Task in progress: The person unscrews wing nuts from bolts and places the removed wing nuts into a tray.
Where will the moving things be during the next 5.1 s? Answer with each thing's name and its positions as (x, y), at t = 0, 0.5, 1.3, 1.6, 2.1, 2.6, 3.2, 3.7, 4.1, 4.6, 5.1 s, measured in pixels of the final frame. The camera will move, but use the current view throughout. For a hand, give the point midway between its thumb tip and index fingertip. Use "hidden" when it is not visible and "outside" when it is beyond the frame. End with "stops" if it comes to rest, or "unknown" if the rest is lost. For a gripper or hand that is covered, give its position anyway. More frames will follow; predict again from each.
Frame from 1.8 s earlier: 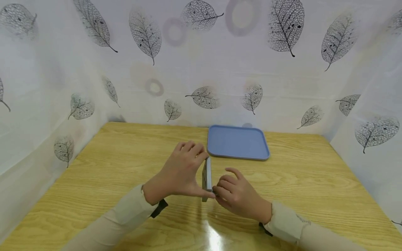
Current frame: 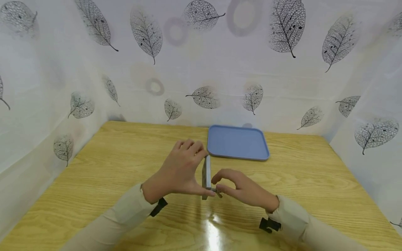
right hand: (214, 186) (213, 193) (214, 190) (214, 192) (215, 194) (214, 188) (215, 194) (216, 187) (215, 193) stops

